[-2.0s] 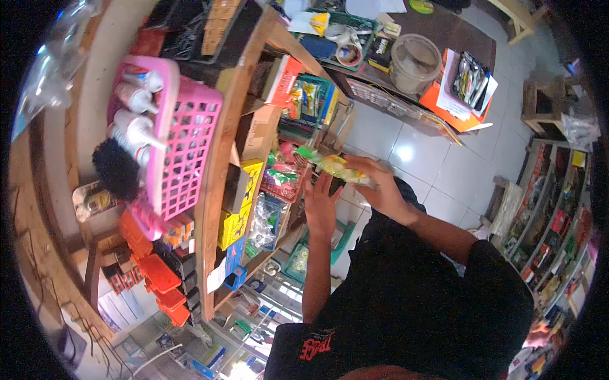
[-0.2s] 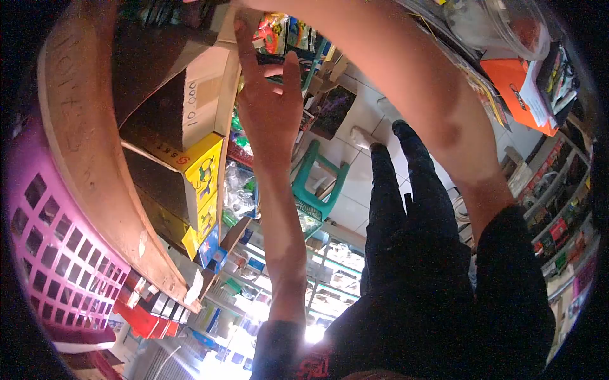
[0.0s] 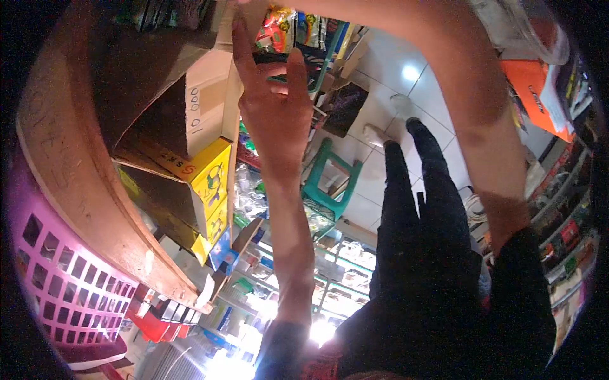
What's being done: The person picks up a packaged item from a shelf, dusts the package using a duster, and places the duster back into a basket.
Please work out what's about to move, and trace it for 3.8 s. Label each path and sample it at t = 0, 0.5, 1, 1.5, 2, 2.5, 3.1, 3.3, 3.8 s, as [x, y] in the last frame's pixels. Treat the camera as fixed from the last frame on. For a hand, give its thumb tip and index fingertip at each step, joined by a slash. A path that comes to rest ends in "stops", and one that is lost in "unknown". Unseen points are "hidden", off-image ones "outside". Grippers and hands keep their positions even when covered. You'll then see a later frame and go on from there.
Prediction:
green-topped CISAL packet with orange tap: [277, 30] [277, 30] [277, 30] [303, 108] [332, 203] [278, 318] [241, 351] [233, 354] [217, 360]
dark feather duster with pink handle: [56, 285] [56, 285] [56, 285] [56, 285] [56, 285] [56, 285] [63, 307] [115, 290] [295, 294]
left hand: [300, 59]/[235, 31] [305, 59]/[241, 30] [274, 93]/[198, 81] [374, 202]/[354, 175] [333, 230]/[326, 201] [277, 293]/[285, 272] [247, 326]/[239, 309] [241, 331]/[232, 315] [230, 333]/[222, 331]
right hand: outside [184, 63]/[163, 57] [306, 39]/[307, 22] [267, 49]/[284, 37] [372, 179]/[372, 159] outside/[248, 376] outside outside/[229, 365] [332, 336]/[348, 324]

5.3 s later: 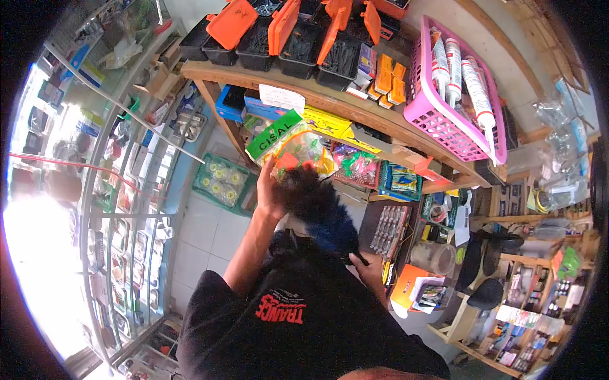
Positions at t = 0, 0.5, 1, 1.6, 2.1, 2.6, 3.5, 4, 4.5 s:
green-topped CISAL packet with orange tap: [290, 149] [291, 155] [294, 169] [287, 163] [285, 178] [284, 175] [282, 158] [281, 158] [278, 163]
dark feather duster with pink handle: [325, 215] [332, 211] [351, 195] [324, 198] [327, 196] [325, 197] [312, 222] [318, 215] [329, 211]
left hand: [274, 157]/[296, 149] [276, 164]/[297, 157] [274, 166]/[296, 159] [267, 168]/[296, 161] [255, 169]/[295, 159] [274, 173]/[295, 163] [280, 181]/[281, 163] [256, 168]/[278, 158] [254, 168]/[284, 159]
right hand: [352, 253]/[351, 251] [355, 251]/[356, 257] [357, 244]/[358, 251] [354, 238]/[359, 252] [350, 242]/[348, 245] [347, 247]/[346, 245] [350, 255]/[350, 256] [351, 255]/[351, 255] [356, 252]/[359, 259]

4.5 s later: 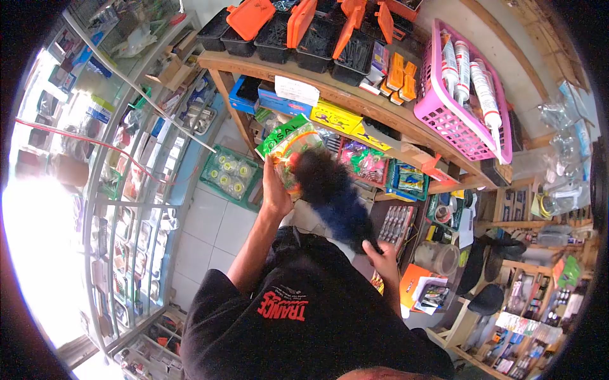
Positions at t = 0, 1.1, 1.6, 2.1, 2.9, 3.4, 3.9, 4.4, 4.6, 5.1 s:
green-topped CISAL packet with orange tap: [291, 152] [297, 163] [295, 169] [308, 149] [281, 143] [283, 137] [284, 135] [284, 142] [283, 136] [303, 153]
dark feather duster with pink handle: [338, 203] [351, 187] [341, 177] [308, 190] [311, 199] [318, 192] [321, 192] [344, 178] [339, 178] [356, 162]
left hand: [267, 156]/[297, 148] [275, 165]/[299, 158] [273, 165]/[299, 158] [251, 169]/[289, 156] [236, 160]/[282, 145] [241, 148]/[281, 135] [245, 146]/[283, 136] [249, 142]/[286, 129] [252, 140]/[288, 126] [278, 148]/[309, 142]
right hand: [364, 244]/[366, 252] [366, 234]/[370, 250] [358, 224]/[363, 241] [342, 225]/[342, 230] [344, 235]/[345, 241] [357, 225]/[361, 235] [357, 229]/[358, 234] [368, 219]/[370, 230] [371, 218]/[377, 232] [375, 210]/[379, 228]

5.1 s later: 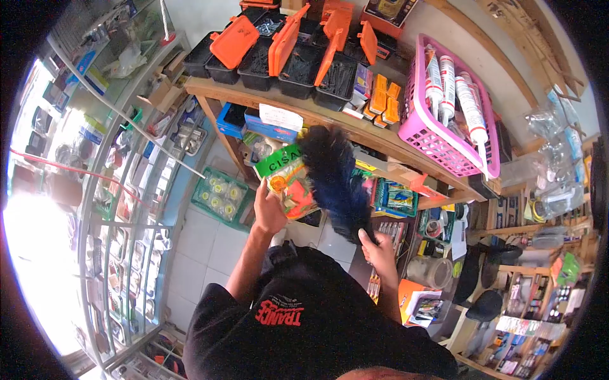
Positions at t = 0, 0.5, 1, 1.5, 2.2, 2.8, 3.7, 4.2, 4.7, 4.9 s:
green-topped CISAL packet with orange tap: [288, 180] [295, 187] [331, 199] [341, 213] [316, 172] [300, 169] [282, 170] [286, 170] [272, 201] [270, 193]
dark feather duster with pink handle: [341, 187] [334, 197] [386, 183] [300, 215] [317, 233] [328, 229] [326, 224] [322, 213] [315, 209] [314, 208]
left hand: [263, 177]/[294, 170] [276, 179]/[306, 176] [294, 188]/[335, 186] [314, 243]/[321, 231] [269, 177]/[316, 157] [267, 174]/[299, 157] [254, 183]/[288, 163] [266, 188]/[290, 174] [263, 195]/[286, 181] [257, 195]/[285, 178]
right hand: [360, 234]/[365, 251] [353, 244]/[350, 248] [365, 233]/[364, 225] [339, 239]/[345, 218] [348, 263]/[349, 259] [355, 263]/[354, 260] [345, 264]/[346, 269] [353, 256]/[354, 267] [347, 247]/[352, 265] [340, 251]/[347, 270]

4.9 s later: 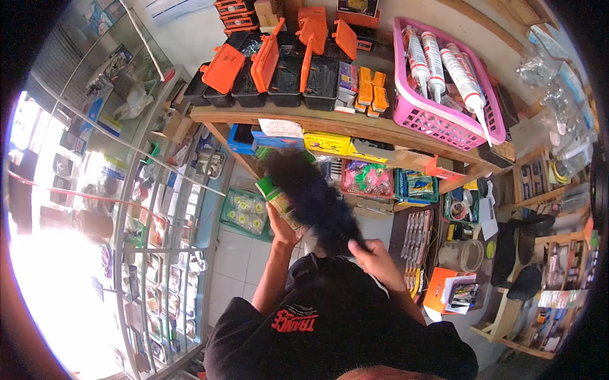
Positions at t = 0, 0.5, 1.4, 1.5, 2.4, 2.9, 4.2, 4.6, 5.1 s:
green-topped CISAL packet with orange tap: [279, 198] [295, 171] [280, 178] [292, 173] [290, 177] [296, 184] [433, 210] [438, 203] [466, 181]
dark feather duster with pink handle: [319, 204] [306, 212] [326, 207] [310, 227] [358, 181] [437, 64] stops
left hand: [267, 201]/[292, 182] [258, 198]/[281, 180] [261, 187]/[290, 168] [264, 189]/[292, 169] [265, 177]/[289, 162] [271, 178]/[300, 163] [426, 203]/[426, 203] [431, 191]/[431, 193] [432, 187]/[436, 172]
right hand: [351, 243]/[362, 261] [342, 246]/[352, 261] [354, 248]/[358, 262] [351, 258]/[359, 267] [406, 217]/[402, 231] [467, 125]/[483, 105] [422, 240]/[443, 228] [445, 221]/[443, 214] [473, 189]/[468, 182]

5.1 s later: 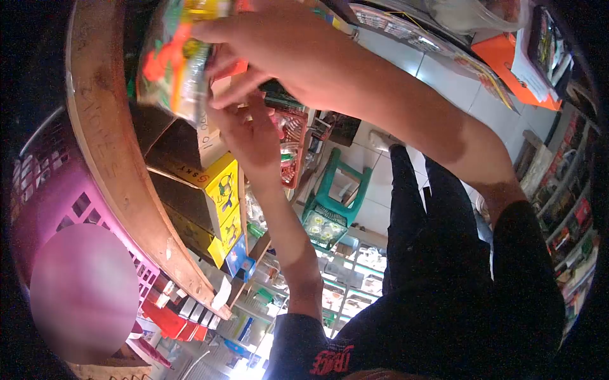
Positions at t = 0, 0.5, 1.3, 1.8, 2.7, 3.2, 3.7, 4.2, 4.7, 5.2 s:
green-topped CISAL packet with blue tap: [285, 39] [285, 39] [285, 39] [285, 39] [318, 255] [290, 350] [303, 340] [294, 338] [260, 348] [251, 325]
dark feather duster with pink handle: [106, 338] [106, 338] [106, 338] [106, 338] [106, 338] [106, 338] [106, 338] [106, 338] [133, 342] [311, 287]
left hand: [259, 94]/[222, 79] [288, 97]/[232, 79] [264, 117]/[194, 117] [365, 181]/[332, 166] [317, 233]/[311, 220] [282, 315]/[281, 299] [309, 332]/[309, 301] [289, 327]/[287, 312] [266, 337]/[256, 329] [267, 320]/[257, 309]
right hand: [189, 23]/[201, 10] [135, 60]/[149, 45] [250, 62]/[255, 57] [230, 47]/[236, 36] [375, 242]/[368, 232] [303, 343]/[284, 321] [289, 329]/[294, 319] [144, 371]/[151, 355] [268, 358]/[248, 347] [344, 311]/[353, 301]

